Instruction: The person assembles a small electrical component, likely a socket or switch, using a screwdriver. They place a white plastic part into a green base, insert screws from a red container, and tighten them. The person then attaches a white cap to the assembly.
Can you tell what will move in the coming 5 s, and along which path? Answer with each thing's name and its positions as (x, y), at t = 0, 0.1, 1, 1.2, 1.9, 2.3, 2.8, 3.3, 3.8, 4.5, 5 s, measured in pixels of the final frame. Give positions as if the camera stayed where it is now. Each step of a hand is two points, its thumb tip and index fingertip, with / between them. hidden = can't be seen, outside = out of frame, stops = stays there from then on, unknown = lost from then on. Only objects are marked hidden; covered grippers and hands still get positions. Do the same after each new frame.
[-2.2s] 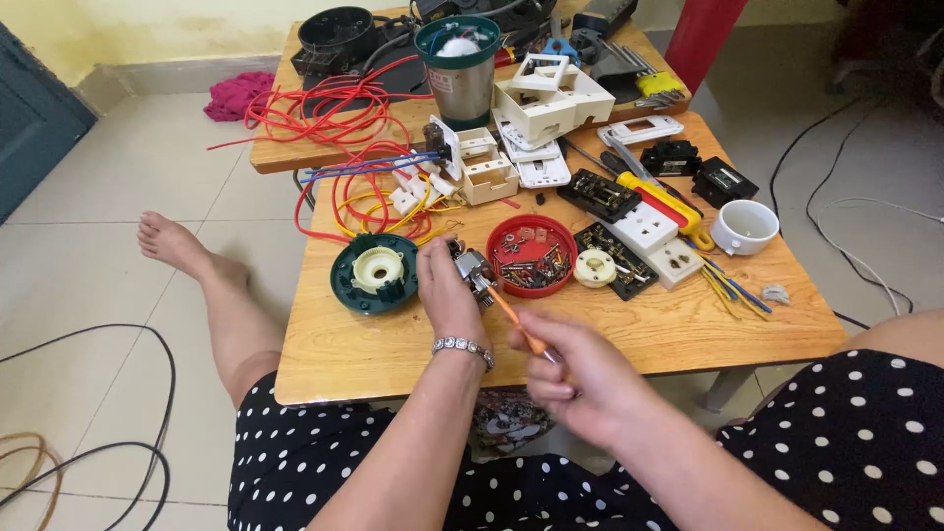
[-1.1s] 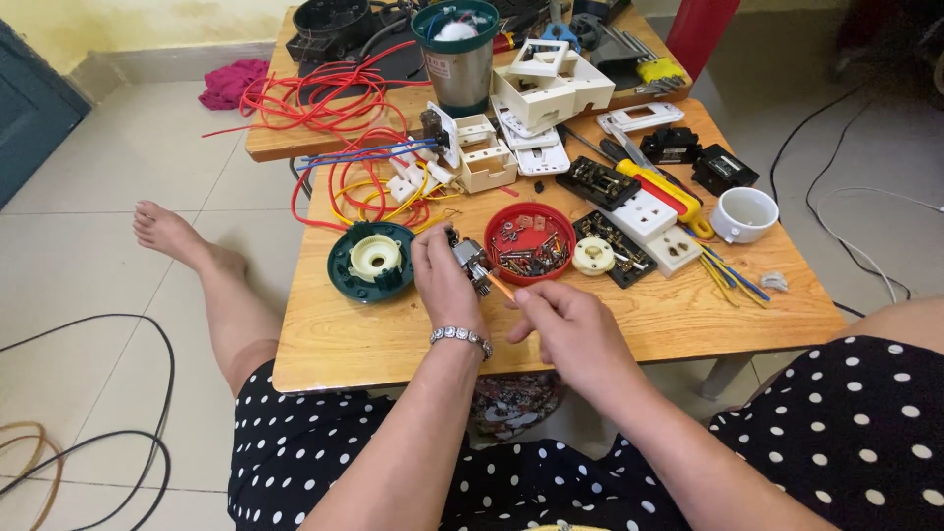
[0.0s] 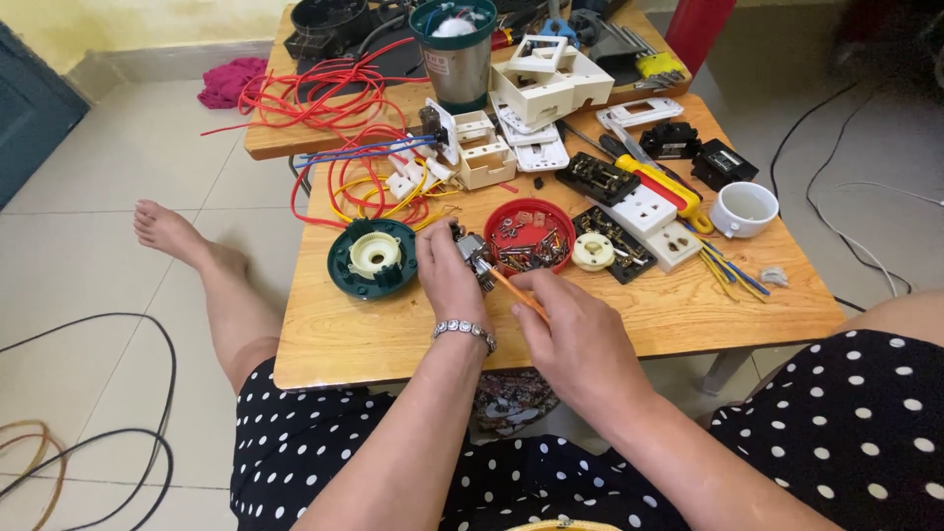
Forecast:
right hand: (522, 309)/(510, 286) (518, 311)/(514, 291) (531, 297)/(506, 308) (520, 295)/(518, 308) (539, 302)/(517, 287) (520, 311)/(515, 288) (530, 295)/(532, 304) (518, 308)/(515, 298) (513, 305)/(512, 292) (526, 304)/(512, 299) (510, 325)/(513, 297)

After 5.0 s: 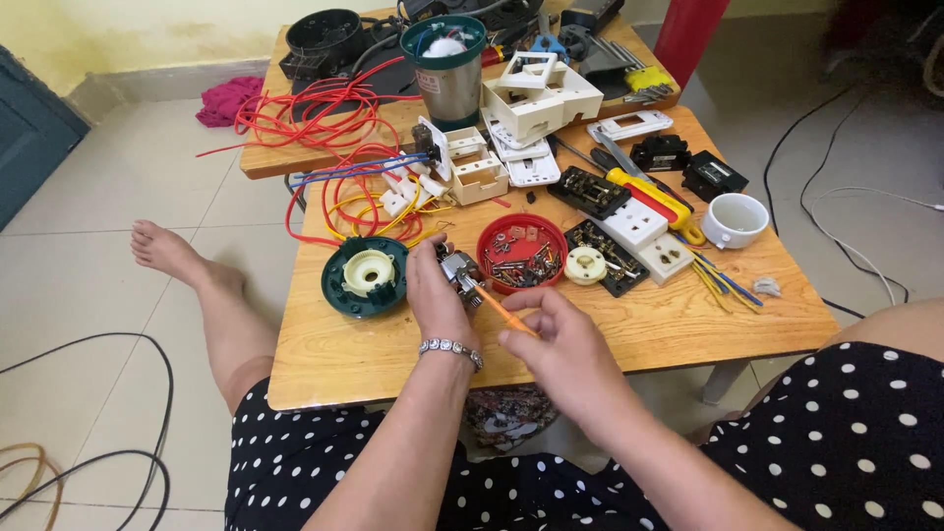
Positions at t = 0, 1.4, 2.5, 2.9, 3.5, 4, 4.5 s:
orange screwdriver: (512, 319) (507, 321) (519, 339) (518, 335) (519, 336) (528, 336) (537, 339)
small metal electric motor: (460, 274) (457, 274) (462, 275) (464, 275) (466, 275) (452, 280) (484, 284)
left hand: (423, 238)/(439, 234) (418, 235)/(434, 235) (427, 236)/(443, 233) (429, 249)/(450, 238) (432, 248)/(456, 236) (423, 247)/(437, 246) (448, 249)/(469, 241)
right hand: (502, 341)/(505, 312) (504, 334)/(489, 309) (510, 316)/(503, 325) (519, 319)/(497, 321) (514, 323)/(498, 312) (507, 315)/(499, 316) (515, 280)/(505, 314)

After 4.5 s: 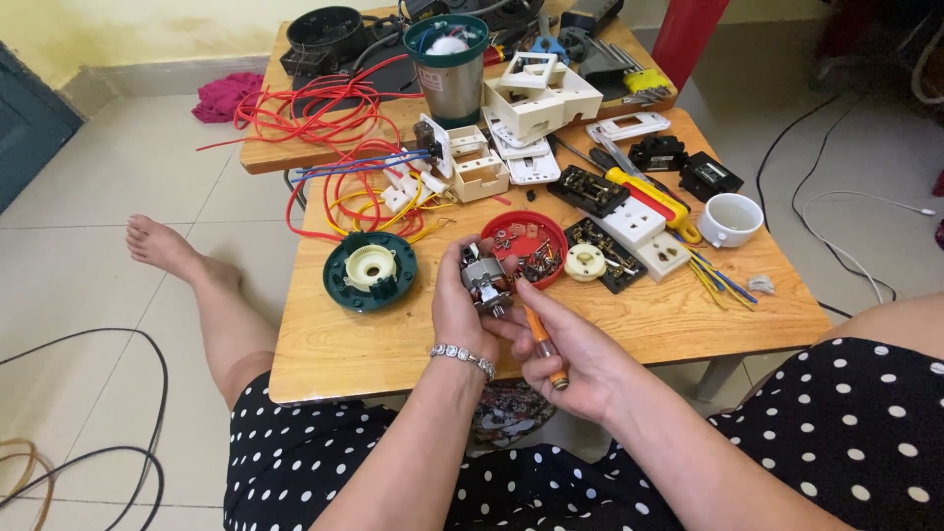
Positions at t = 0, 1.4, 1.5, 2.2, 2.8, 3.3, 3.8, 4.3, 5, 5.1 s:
orange screwdriver: (538, 333) (516, 308) (509, 309) (517, 318) (519, 319) (513, 312) (519, 299) (505, 296) (514, 307) (514, 308)
small metal electric motor: (485, 280) (464, 274) (467, 276) (474, 284) (475, 285) (472, 277) (466, 261) (466, 264) stops
left hand: (451, 245)/(471, 238) (433, 228)/(442, 252) (439, 231)/(445, 254) (449, 242)/(448, 250) (452, 242)/(449, 247) (452, 234)/(451, 235) (444, 227)/(447, 229) (437, 240)/(451, 233) (439, 240)/(457, 238) (447, 243)/(457, 236)
right hand: (518, 274)/(507, 309) (512, 335)/(510, 294) (512, 331)/(510, 302) (521, 337)/(517, 321) (526, 336)/(521, 324) (525, 327)/(519, 318) (515, 316)/(520, 297) (527, 304)/(511, 313) (504, 322)/(509, 297) (510, 324)/(511, 306)

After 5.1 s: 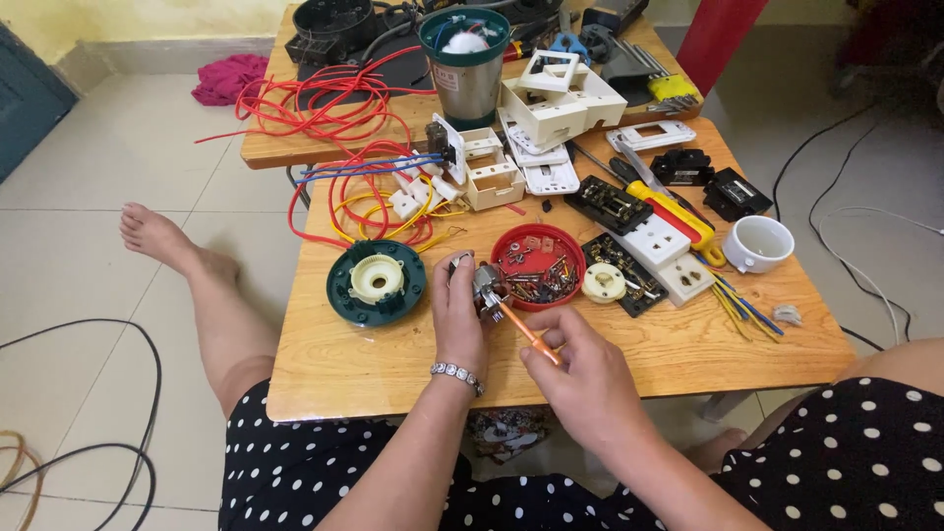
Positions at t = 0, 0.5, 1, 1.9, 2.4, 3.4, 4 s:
right hand: (530, 357)/(530, 336) (536, 337)/(524, 345) (540, 334)/(512, 340) (539, 333)/(528, 333) (524, 350)/(525, 334) (536, 349)/(539, 339) (529, 350)/(527, 326)

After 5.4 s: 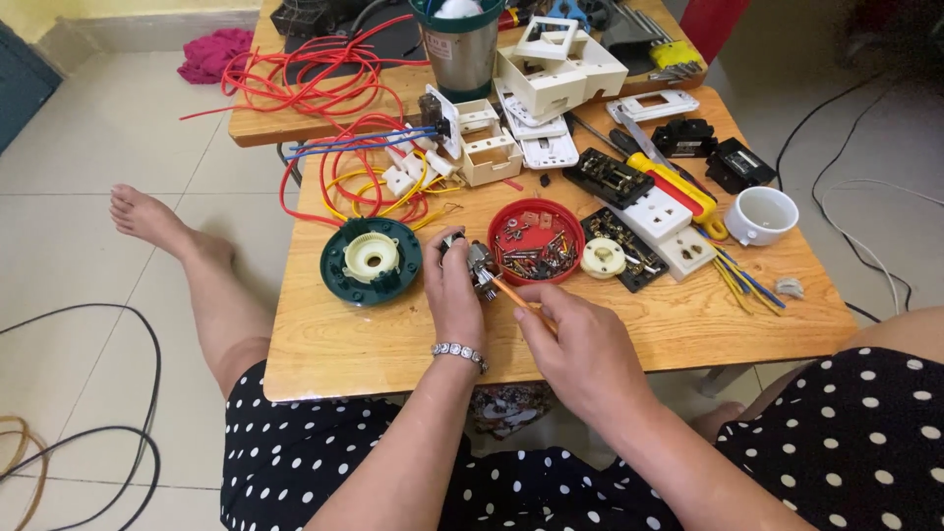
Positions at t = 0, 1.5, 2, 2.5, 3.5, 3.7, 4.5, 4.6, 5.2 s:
orange screwdriver: (521, 302) (548, 305) (543, 286) (531, 267) (503, 259) stops
small metal electric motor: (478, 265) (472, 259) (468, 260) (468, 256) (533, 278) (535, 269) (527, 277) stops
round dark green plastic base: (370, 263) (370, 263) (370, 263) (370, 263) (370, 263) (351, 263) (443, 259) (446, 260) (458, 265)
cream plastic ring cap: (372, 255) (372, 255) (372, 255) (372, 255) (372, 255) (352, 257) (441, 252) (446, 252) (483, 201)
left hand: (459, 241)/(457, 229) (458, 225)/(433, 222) (441, 220)/(455, 238) (443, 232)/(465, 245) (506, 232)/(483, 259) (443, 234)/(425, 237) (454, 272)/(440, 266) (458, 270)/(450, 265) (488, 231)/(479, 223)
right hand: (523, 313)/(511, 300) (556, 325)/(539, 304) (547, 300)/(544, 268) (548, 279)/(529, 256) (523, 315)/(530, 252) (522, 307)/(540, 248) (514, 314)/(533, 255) stops

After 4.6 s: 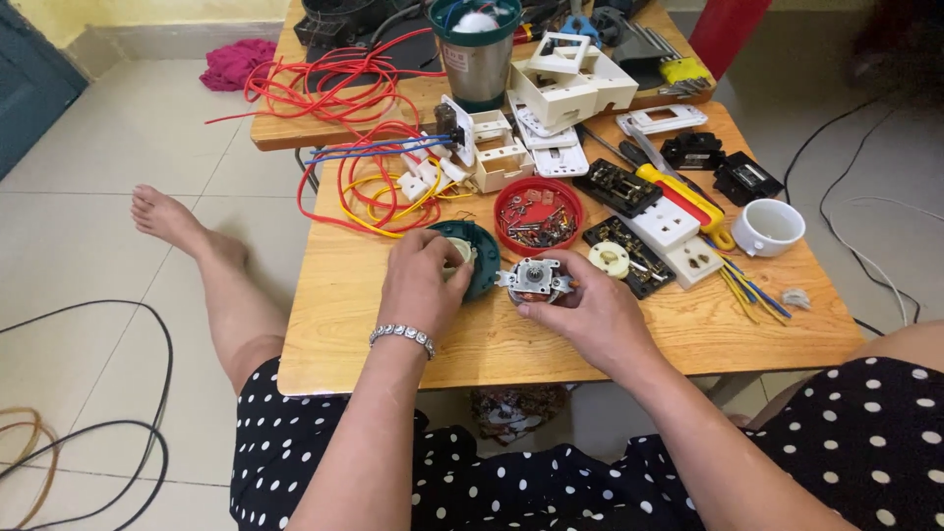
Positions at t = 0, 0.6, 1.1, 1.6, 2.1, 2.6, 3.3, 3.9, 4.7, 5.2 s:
orange screwdriver: (506, 259) (506, 259) (506, 259) (506, 259) (506, 259) (506, 259) hidden hidden hidden (550, 273)
small metal electric motor: (535, 280) (534, 285) (534, 286) (532, 285) (530, 282) (539, 276) (552, 282) (552, 290) (527, 279) (473, 282)
round dark green plastic base: (456, 261) (468, 265) (399, 272) (404, 269) stops
cream plastic ring cap: (456, 254) (494, 204) (470, 233) stops
white round plastic mounting plate: hidden hidden hidden hidden (421, 262) (418, 262) (521, 261) (537, 272) (519, 254) (460, 259)
left hand: (467, 272)/(459, 266) (498, 233)/(490, 225) (471, 248)/(468, 243) (461, 241)/(441, 218) (423, 281)/(417, 269) (426, 277)/(394, 257) (531, 279)/(516, 235) (561, 290)/(530, 246) (484, 223)/(495, 242) (400, 231)/(467, 247)
right hand: (523, 316)/(540, 260) (524, 320)/(539, 263) (523, 321)/(540, 266) (526, 317)/(539, 263) (522, 314)/(541, 261) (525, 308)/(550, 260) (522, 312)/(546, 261) (538, 307)/(542, 278) (508, 292)/(536, 263) (573, 286)/(567, 267)

